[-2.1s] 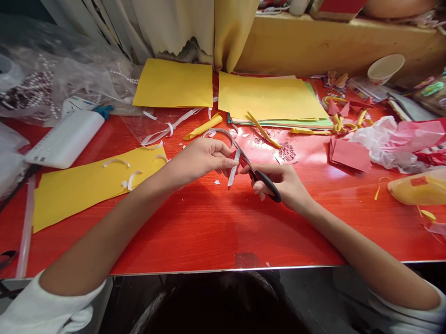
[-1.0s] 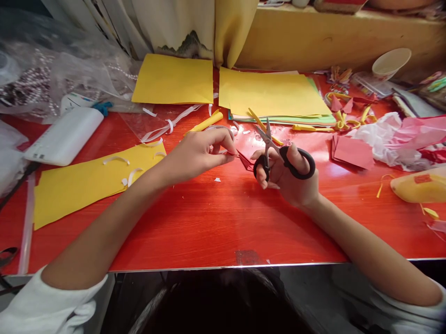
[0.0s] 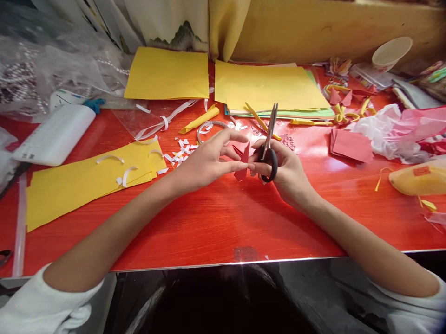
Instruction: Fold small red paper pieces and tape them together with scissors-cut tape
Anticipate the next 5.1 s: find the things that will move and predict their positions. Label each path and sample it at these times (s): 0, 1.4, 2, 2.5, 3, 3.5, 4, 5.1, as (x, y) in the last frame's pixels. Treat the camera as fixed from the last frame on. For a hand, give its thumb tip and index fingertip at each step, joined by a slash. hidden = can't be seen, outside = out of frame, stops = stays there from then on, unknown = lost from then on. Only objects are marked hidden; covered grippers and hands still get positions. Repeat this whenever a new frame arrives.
black-handled scissors: (268, 148) (257, 163) (256, 163) (262, 166) (268, 160) (280, 151) (277, 154) (270, 154)
small folded red paper piece: (242, 163) (227, 128) (226, 129) (227, 130) (224, 130) (233, 151) (235, 158) (226, 176)
left hand: (246, 167)/(253, 147) (221, 122)/(215, 124) (220, 121)/(214, 122) (221, 120)/(213, 119) (222, 123)/(217, 117) (236, 147)/(233, 133) (238, 155)/(236, 142) (246, 172)/(247, 171)
right hand: (250, 165)/(254, 149) (249, 174)/(246, 170) (248, 176)/(247, 173) (273, 169)/(249, 177) (288, 156)/(251, 171) (253, 166)/(265, 149) (250, 170)/(262, 155) (249, 171)/(256, 155)

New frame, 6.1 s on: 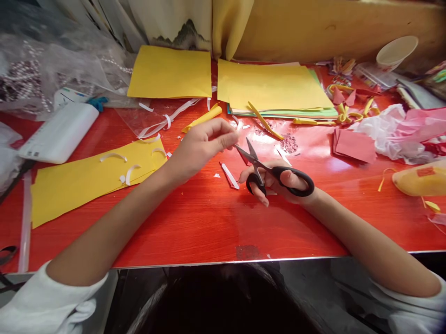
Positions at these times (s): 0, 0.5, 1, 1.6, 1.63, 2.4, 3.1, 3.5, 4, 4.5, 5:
black-handled scissors: (266, 173) (269, 164) (259, 160) (253, 162) (253, 162) (274, 157) (273, 149) (271, 144) (265, 149) stops
thin roll of white tape: (216, 135) (216, 135) (216, 135) (216, 135) (216, 135) (216, 135) (216, 135) (217, 134) (242, 138) (266, 162) (268, 156)
small folded red paper piece: (229, 175) (229, 175) (229, 175) (229, 175) (229, 175) (233, 177) (233, 184) stops
left hand: (237, 134)/(235, 143) (245, 146)/(250, 147) (240, 150)/(243, 148) (222, 133)/(223, 142) (221, 132)/(223, 140) (227, 172)/(222, 175) (214, 143)/(217, 141) (221, 152)/(220, 147) (233, 147)/(230, 150) (258, 167)/(261, 161) (252, 157)/(252, 149)
right hand: (283, 173)/(244, 184) (256, 172)/(254, 150) (264, 163)/(255, 136) (264, 167)/(248, 141) (264, 167)/(249, 141) (254, 168)/(258, 150) (258, 156)/(261, 141) (268, 155)/(273, 133) (261, 157)/(261, 136) (280, 160)/(271, 166) (293, 153)/(277, 156)

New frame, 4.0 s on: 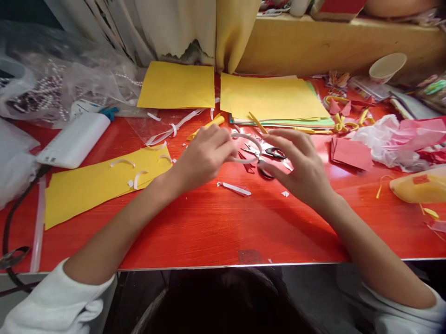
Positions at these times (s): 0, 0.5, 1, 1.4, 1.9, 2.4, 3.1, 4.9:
thin roll of white tape: (245, 148) (266, 171) (267, 166) (257, 169) (262, 161) (262, 167) (262, 162) hidden
left hand: (236, 155)/(233, 158) (259, 174)/(262, 168) (254, 165)/(253, 158) (253, 159)/(252, 159) (250, 156)/(250, 157) (255, 165)/(255, 167) (250, 157)/(254, 159) (248, 169)/(259, 162)
right hand: (262, 164)/(262, 146) (279, 168)/(271, 173) (291, 162)/(276, 165) (285, 162)/(272, 165) (311, 134)/(305, 131) (272, 167)/(269, 150) (265, 166)/(259, 168) (278, 155)/(280, 123)

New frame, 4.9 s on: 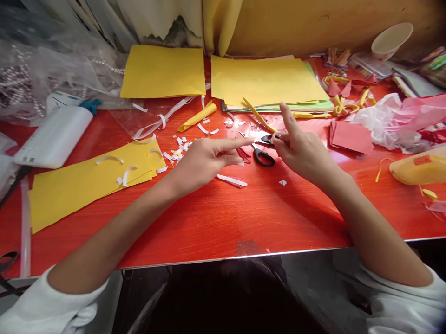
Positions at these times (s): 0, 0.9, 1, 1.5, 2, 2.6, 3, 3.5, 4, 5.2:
small piece of white tape: (251, 140) (242, 163) (243, 164) (242, 162) (242, 163) (244, 166) (241, 168) (240, 174) (240, 176) (239, 178)
left hand: (241, 158)/(252, 150) (240, 162)/(243, 159) (239, 160)/(241, 155) (235, 156)/(241, 147) (238, 159)/(245, 152) (238, 187)/(230, 182) (236, 176)/(239, 167) stops
right hand: (273, 142)/(274, 108) (244, 165)/(248, 170) (244, 163)/(249, 169) (247, 156)/(245, 164) (247, 160)/(252, 166) (243, 161)/(250, 170) (241, 164)/(247, 172) (241, 170)/(247, 176) (240, 171)/(246, 176) (241, 176)/(246, 179)

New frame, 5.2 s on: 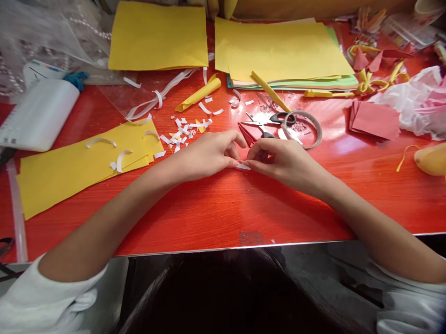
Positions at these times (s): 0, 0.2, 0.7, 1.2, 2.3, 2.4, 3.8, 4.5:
black-handled scissors: (268, 124) (268, 124) (268, 124) (268, 124) (268, 124) (268, 124) (268, 124) (267, 136)
small folded red paper piece: (242, 166) (243, 166) (245, 166) (246, 165) (247, 158) (247, 160) (228, 156) (228, 156)
small piece of white tape: (245, 164) (245, 164) (246, 163) (247, 162) hidden hidden (236, 152) (236, 152)
left hand: (240, 163)/(246, 151) (242, 163)/(246, 151) (242, 163)/(248, 152) (249, 155)/(248, 161) (248, 154)/(248, 160) (248, 157)/(249, 164) (210, 108)/(210, 117) (216, 113)/(212, 121)
right hand: (247, 162)/(252, 166) (246, 161)/(252, 165) (251, 145)/(252, 160) (244, 169)/(251, 173) (252, 163)/(248, 174) (252, 163)/(248, 174) (279, 125)/(275, 116) (274, 145)/(269, 135)

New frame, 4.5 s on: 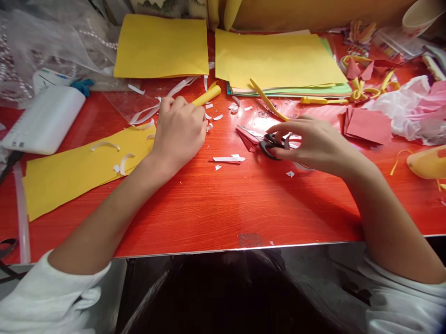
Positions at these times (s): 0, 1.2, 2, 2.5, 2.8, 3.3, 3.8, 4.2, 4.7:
black-handled scissors: (265, 141) (342, 81) (317, 117) hidden (293, 132) hidden (288, 149) (282, 154) hidden
thin roll of white tape: (296, 148) (275, 158) (272, 148) (260, 143) (262, 138) (237, 136) (223, 152) (226, 149) (228, 158)
left hand: (217, 119)/(212, 126) (259, 168)/(263, 170) (264, 140)/(269, 143) (267, 132)/(256, 121) (249, 114)/(243, 119) (230, 91)/(228, 97) (244, 124)/(246, 117) (248, 138)/(252, 134) (246, 153)/(264, 116)
right hand: (272, 149)/(267, 140) (344, 99)/(324, 61) (266, 150)/(278, 139) (279, 156)/(257, 140) (272, 161)/(255, 143) (279, 154)/(262, 118) (266, 169)/(260, 156) (261, 172)/(265, 165) unknown

